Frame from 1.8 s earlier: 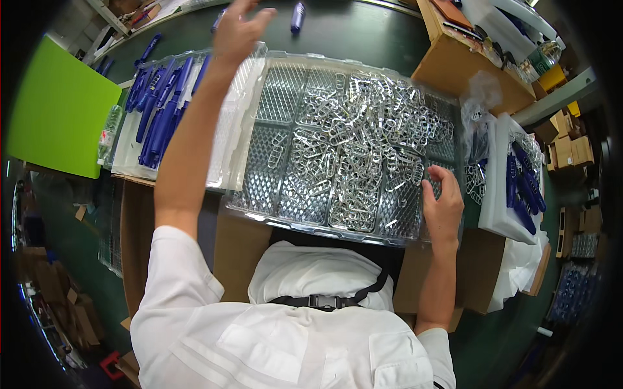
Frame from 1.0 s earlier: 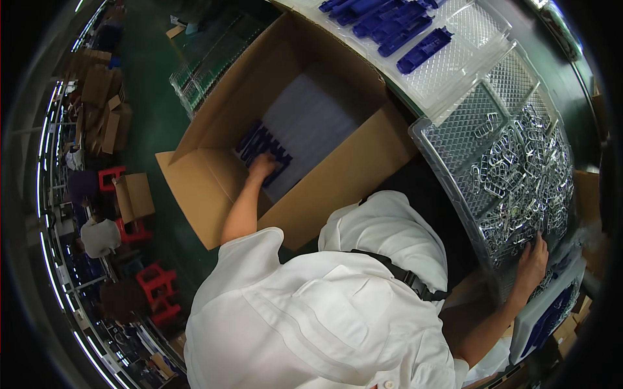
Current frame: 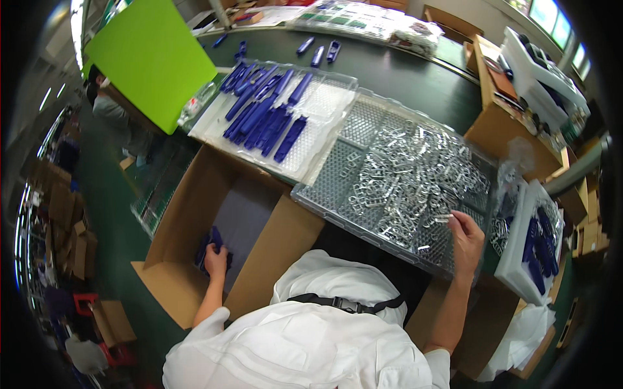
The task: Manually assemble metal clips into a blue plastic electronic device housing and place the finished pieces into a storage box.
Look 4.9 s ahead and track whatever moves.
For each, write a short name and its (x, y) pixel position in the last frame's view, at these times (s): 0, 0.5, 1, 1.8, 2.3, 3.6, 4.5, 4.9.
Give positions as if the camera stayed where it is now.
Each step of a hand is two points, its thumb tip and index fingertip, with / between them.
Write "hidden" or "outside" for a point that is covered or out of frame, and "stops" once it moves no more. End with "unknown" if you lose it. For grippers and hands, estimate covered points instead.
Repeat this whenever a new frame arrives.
blue plastic housing: (215, 243) (384, 244) (425, 253) (419, 248) (423, 236) (395, 70) hidden hidden
blue plastic housing: hidden hidden hidden hidden hidden hidden (219, 269) (217, 255)
silver metal clip: (443, 218) (437, 241) (423, 253) (412, 253) hidden hidden hidden hidden
left hand: (224, 245)/(215, 243) (373, 229)/(390, 239) (400, 264)/(422, 254) (401, 262)/(410, 255) (415, 243)/(410, 249) (348, 43)/(343, 31) (226, 275)/(216, 266) (224, 256)/(214, 253)
right hand: (451, 219)/(453, 214) (449, 238)/(453, 232) (435, 253)/(441, 248) (428, 246)/(450, 235) (427, 239)/(438, 231) (456, 221)/(459, 212) (452, 218)/(452, 213) (452, 226)/(454, 219)

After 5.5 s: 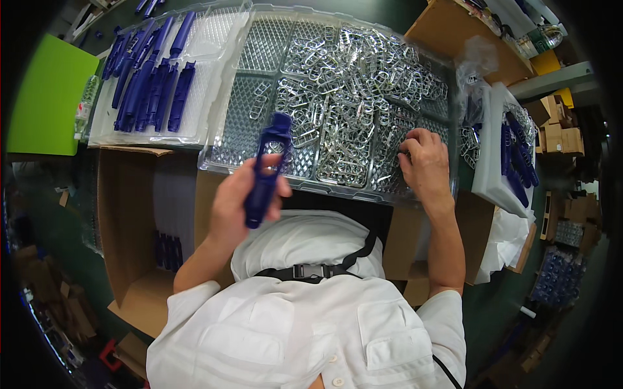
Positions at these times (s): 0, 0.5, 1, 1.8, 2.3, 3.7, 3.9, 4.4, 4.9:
blue plastic housing: (268, 170) (349, 170) (346, 167) (377, 180) (374, 177) (363, 59) outside stops
silver metal clip: hidden hidden (408, 162) (375, 181) (369, 182) (371, 59) outside hidden hidden
left hand: (242, 166)/(275, 156) (330, 172)/(357, 167) (329, 168)/(351, 162) (355, 189)/(374, 177) (359, 192)/(369, 181) (345, 75)/(343, 49) outside (121, 198)/(128, 194) (184, 254)/(181, 252)
right hand: (406, 155)/(405, 142) (406, 164)/(402, 153) (422, 165)/(424, 157) (397, 173)/(398, 166) (395, 164)/(419, 143) (410, 161)/(421, 140) (406, 151)/(414, 132) (410, 137)/(408, 120) (416, 135)/(420, 132)

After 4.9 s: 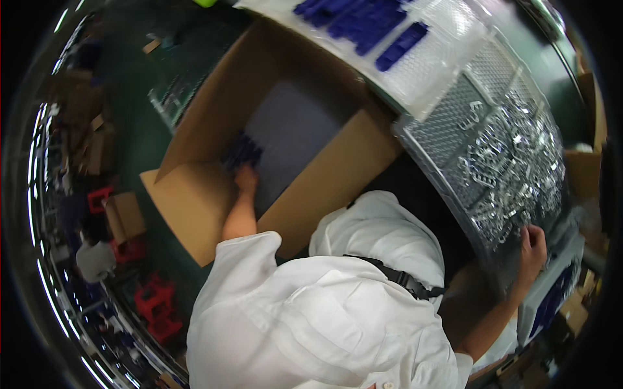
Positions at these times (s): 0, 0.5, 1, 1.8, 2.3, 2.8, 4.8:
blue plastic housing: (249, 161) (254, 154) (301, 171) (477, 244) (484, 249) (495, 246) (485, 251)
silver metal clip: hidden hidden (517, 234) (512, 268) (489, 251) hidden hidden
left hand: (251, 167)/(248, 163) (256, 162)/(250, 151) (211, 143)/(205, 140) (471, 256)/(486, 234) (471, 255)/(487, 238) (485, 250)/(485, 246) (471, 257)/(477, 245)
right hand: (525, 228)/(528, 228) (513, 238)/(519, 234) (517, 241)/(520, 238) (516, 271)/(526, 270) (499, 253)/(505, 253) (499, 246)/(523, 234) (498, 253)/(507, 243)

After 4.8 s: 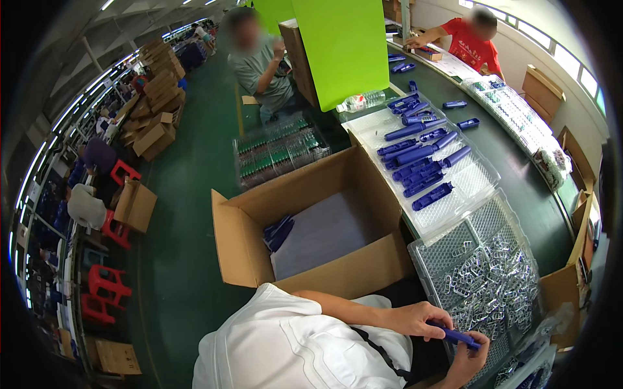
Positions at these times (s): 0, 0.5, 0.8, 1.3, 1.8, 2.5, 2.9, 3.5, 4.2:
blue plastic housing: (455, 336) (445, 344) (450, 355) (452, 360) (476, 336) (465, 339) (468, 338) (504, 245) (520, 186)
silver metal clip: hidden hidden hidden hidden (511, 331) (509, 328) (508, 325) (527, 247) (544, 210)
left hand: (442, 335)/(448, 330) (436, 344)/(447, 334) (444, 355)/(460, 346) (450, 358)/(464, 348) (476, 338)/(497, 321) (466, 335)/(488, 322) (466, 333)/(489, 318) (516, 237)/(515, 250) (482, 151)/(488, 159)
right hand: (465, 339)/(473, 332) (458, 350)/(468, 345) (459, 364)/(471, 360) (465, 366)/(476, 364) (491, 354)/(514, 338) (488, 346)/(506, 334) (493, 343)/(506, 333) (473, 383)/(484, 376) outside/(470, 388)

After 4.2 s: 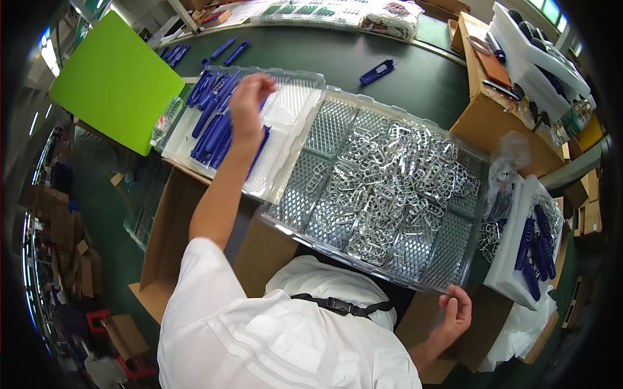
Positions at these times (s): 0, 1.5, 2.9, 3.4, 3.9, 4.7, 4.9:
blue plastic housing: hidden hidden hidden hidden (226, 239) (269, 227) (332, 238)
blue plastic housing: hidden (207, 261) (182, 253) (239, 235) (233, 237) (221, 241) (221, 241)
blue plastic housing: hidden hidden hidden (236, 238) (230, 253) stops
left hand: (252, 81)/(266, 81) (212, 269)/(199, 265) (183, 257)/(174, 248) (243, 246)/(230, 234) (223, 241)/(220, 236) (268, 230)/(282, 224) (328, 241)/(341, 242)
right hand: (452, 297)/(455, 288) (339, 272)/(348, 279) (354, 257)/(358, 264) (365, 264)/(368, 270) (416, 262)/(419, 257) (433, 228)/(438, 224) (431, 230)/(433, 226)

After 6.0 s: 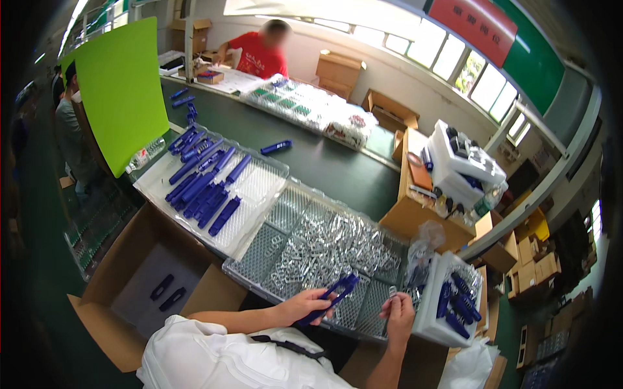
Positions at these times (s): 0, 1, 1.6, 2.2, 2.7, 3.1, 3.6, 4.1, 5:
blue plastic housing: (328, 299) (347, 321) (351, 318) (349, 316) (346, 317) (353, 326) (350, 322) (350, 287) hidden
silver metal clip: (392, 293) (358, 317) (349, 318) (348, 316) (343, 317) (356, 323) (354, 323) (355, 288) hidden
left hand: (330, 302)/(337, 299) (339, 327)/(350, 321) (337, 329)/(347, 325) (340, 322)/(333, 330) (338, 321)/(331, 328) (339, 331)/(350, 316) (336, 328)/(345, 310) (336, 292)/(345, 273) (145, 207)/(153, 211)
right hand: (395, 296)/(391, 296) (369, 317)/(373, 312) (361, 315)/(364, 313) (361, 315)/(376, 304) (349, 314)/(359, 310) (364, 325)/(375, 314) (363, 324)/(372, 312) (365, 324)/(369, 317) (371, 286)/(371, 276)

